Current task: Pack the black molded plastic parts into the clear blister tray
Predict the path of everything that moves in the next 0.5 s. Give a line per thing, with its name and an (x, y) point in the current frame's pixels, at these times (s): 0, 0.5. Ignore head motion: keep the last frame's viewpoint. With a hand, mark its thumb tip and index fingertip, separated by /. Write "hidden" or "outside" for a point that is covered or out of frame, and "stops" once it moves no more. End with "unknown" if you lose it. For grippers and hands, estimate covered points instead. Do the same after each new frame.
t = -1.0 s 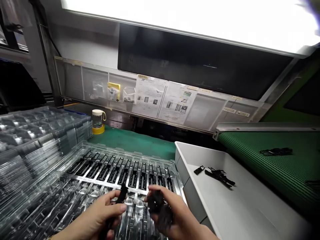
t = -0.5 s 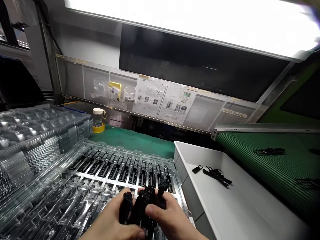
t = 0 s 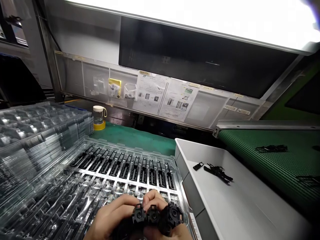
bunch of black molded plastic parts: (154, 217) (142, 210)
left hand: (139, 228)/(144, 219) (135, 222)/(138, 217)
right hand: (144, 230)/(142, 219) (159, 215)/(149, 218)

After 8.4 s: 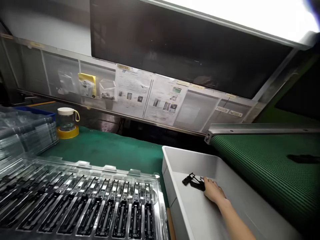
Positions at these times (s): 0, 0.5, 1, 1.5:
bunch of black molded plastic parts: (201, 184) (204, 191) hidden hidden
right hand: (203, 186)/(203, 181) (201, 194)/(202, 189) unknown

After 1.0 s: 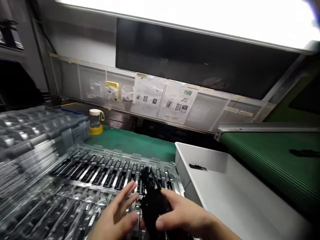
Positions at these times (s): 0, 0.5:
bunch of black molded plastic parts: (153, 202) (108, 222)
left hand: (134, 204)/(133, 184) (68, 186)/(72, 185)
right hand: (159, 232)/(144, 205) (118, 229)/(117, 202)

